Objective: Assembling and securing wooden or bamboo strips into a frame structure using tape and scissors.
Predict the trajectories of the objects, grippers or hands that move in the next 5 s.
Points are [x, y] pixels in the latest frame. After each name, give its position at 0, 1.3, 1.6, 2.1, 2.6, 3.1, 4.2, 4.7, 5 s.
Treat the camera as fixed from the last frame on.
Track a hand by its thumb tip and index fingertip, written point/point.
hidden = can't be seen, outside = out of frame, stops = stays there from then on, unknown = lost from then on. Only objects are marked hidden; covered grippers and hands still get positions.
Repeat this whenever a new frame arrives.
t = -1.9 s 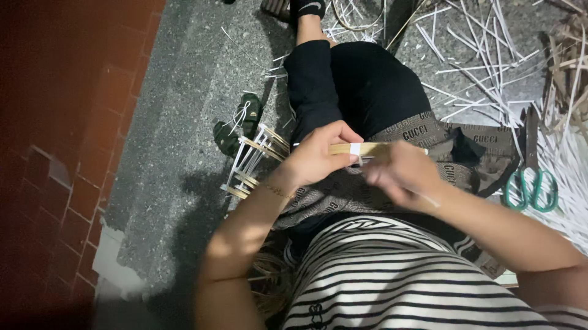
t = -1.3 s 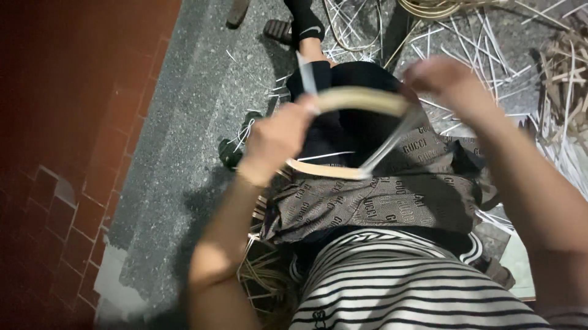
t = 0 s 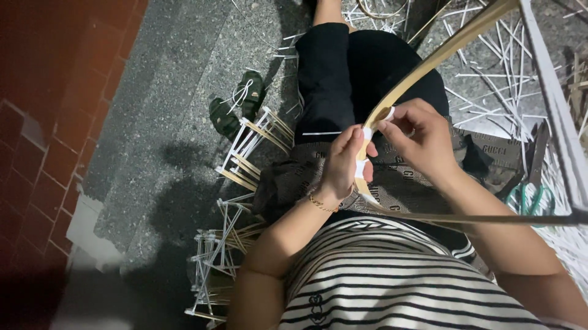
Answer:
U-shaped bamboo frame with white crossbar: [450, 119] [367, 84] [302, 46] [315, 76] [312, 81] [407, 77] [407, 136] [334, 174] [338, 200]
green-handled scissors: [535, 182] [535, 182] [550, 168] [550, 178] [430, 178] [522, 149] [582, 154] [549, 152] [554, 149]
white binding strip: [379, 124] [381, 139] [362, 143] [389, 163] [407, 154] hidden hidden hidden hidden
left hand: [357, 130]/[375, 133] [370, 123]/[385, 124] [354, 105]/[366, 101] [385, 123]/[389, 122] [386, 121]/[386, 120] [358, 111]/[354, 112] [354, 81]/[360, 77] [366, 106]/[377, 89] [368, 137]/[378, 122]
right hand: [384, 125]/[387, 119] [404, 172]/[398, 177] [510, 168]/[525, 161] [520, 199]/[553, 190] [418, 194]/[445, 165] [500, 167]/[526, 143] [456, 172]/[466, 144] [527, 177]/[565, 159] [538, 177]/[578, 155]

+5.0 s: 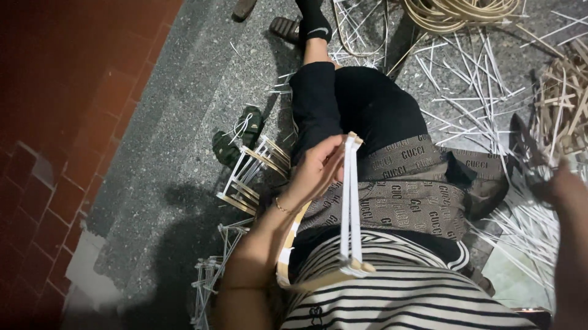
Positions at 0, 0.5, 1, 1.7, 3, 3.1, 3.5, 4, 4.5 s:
U-shaped bamboo frame with white crossbar: [326, 220] [341, 239] [335, 241] [349, 255] [331, 242] [331, 242] [320, 212] [337, 199] [337, 238]
green-handled scissors: [533, 158] [450, 178] [418, 193] [403, 197] [392, 181] [392, 179] [397, 158] [410, 145] [434, 169]
left hand: [347, 158]/[355, 144] [356, 165]/[368, 152] [349, 170]/[360, 161] [354, 182]/[366, 174] [356, 184]/[361, 184] [356, 183]/[361, 184] [337, 161]/[348, 151] [323, 158]/[340, 147] [361, 179]/[358, 184]
right hand: [524, 185]/[557, 161] [432, 208]/[426, 188] [403, 208]/[402, 198] [391, 212]/[385, 179] [385, 198]/[391, 167] [386, 196]/[391, 168] [390, 180]/[399, 167] [386, 177]/[384, 154] [420, 197]/[425, 191]

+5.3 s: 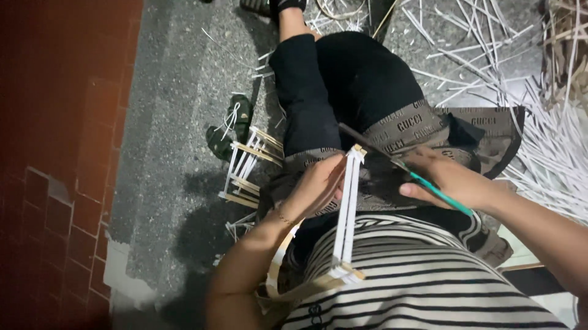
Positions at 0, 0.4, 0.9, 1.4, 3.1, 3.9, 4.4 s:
U-shaped bamboo frame with white crossbar: [317, 234] [330, 245] [350, 228] [218, 169] [198, 146] stops
green-handled scissors: [404, 170] [400, 174] [403, 148] [527, 143] hidden [502, 148] [502, 148]
left hand: [348, 169]/[352, 174] [355, 169]/[356, 185] [356, 170]/[360, 176] [184, 195]/[171, 198] [298, 155]/[293, 148] [380, 121]/[374, 97] [350, 124]/[346, 116]
right hand: [403, 192]/[404, 166] [392, 198]/[392, 161] [404, 164]/[412, 153] [521, 151]/[538, 146] outside unknown

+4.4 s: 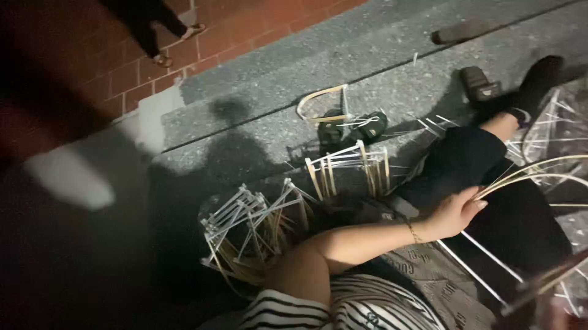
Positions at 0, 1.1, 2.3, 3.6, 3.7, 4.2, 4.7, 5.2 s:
U-shaped bamboo frame with white crossbar: [519, 225] [515, 185] [505, 181] [514, 177] [517, 173] [515, 139] [472, 162] [484, 158]
left hand: [487, 200]/[485, 190] [449, 173]/[455, 172] [447, 166]/[453, 163] [450, 166]/[459, 165] [450, 165]/[459, 164] [448, 138]/[457, 127] [422, 147]/[426, 141] [441, 144]/[450, 132]
right hand: [540, 285]/[557, 273] [553, 230]/[570, 214] [546, 217]/[546, 213] [548, 220]/[549, 213] [554, 219]/[548, 210] [547, 181]/[547, 171] [509, 191]/[519, 181] [511, 190]/[523, 181]

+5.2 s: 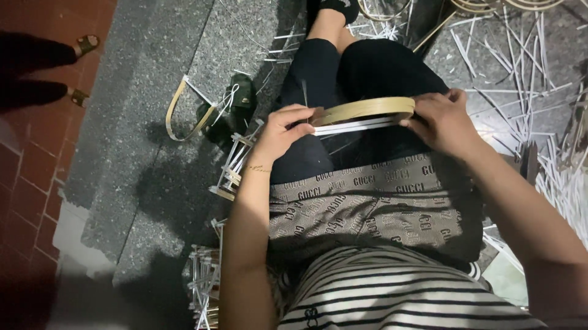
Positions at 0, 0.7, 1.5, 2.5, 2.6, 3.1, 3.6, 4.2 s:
green-handled scissors: [528, 170] [528, 170] [528, 170] [528, 170] [528, 170] [540, 203] [542, 198] [476, 217]
U-shaped bamboo frame with white crossbar: [362, 113] [356, 117] [375, 121] [366, 117] stops
white binding strip: hidden hidden hidden hidden hidden [465, 176] [479, 191] [461, 177]
left hand: [314, 131]/[315, 113] [339, 132]/[334, 104] [364, 129]/[369, 107] [425, 181]/[432, 171] [460, 179]/[473, 157] [389, 158]/[398, 127] [421, 178]/[426, 176] [428, 179]/[432, 185]
right hand: [403, 126]/[406, 112] [390, 110]/[407, 114] [396, 125]/[414, 119] [555, 146]/[566, 140] [531, 149]/[538, 138] [524, 216]/[555, 204] [527, 221]/[544, 200] [454, 241]/[468, 197]

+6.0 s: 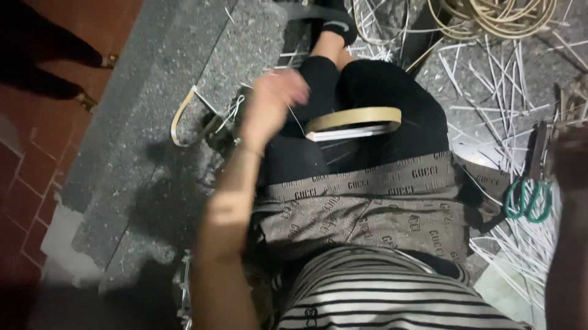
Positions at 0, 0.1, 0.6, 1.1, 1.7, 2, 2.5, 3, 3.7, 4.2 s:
white binding strip: hidden [521, 112] [413, 72] [404, 55] [409, 107] [388, 108] [380, 105] [362, 58] [377, 83] [344, 85]
left hand: [298, 81]/[301, 93] [323, 99]/[323, 113] [317, 98]/[312, 121] [345, 124]/[342, 100] [344, 127]/[341, 108] [344, 129]/[337, 110] [340, 128]/[340, 109] [347, 125]/[346, 112] [338, 123]/[342, 107] [337, 124]/[343, 108]
right hand: [576, 142]/[577, 142] [517, 120]/[520, 121] [381, 91]/[378, 90] [371, 79]/[370, 77] [363, 149]/[364, 146] [357, 148]/[358, 143] [352, 133]/[357, 138] [349, 97]/[358, 93] [381, 116]/[396, 110] [364, 132]/[355, 135]

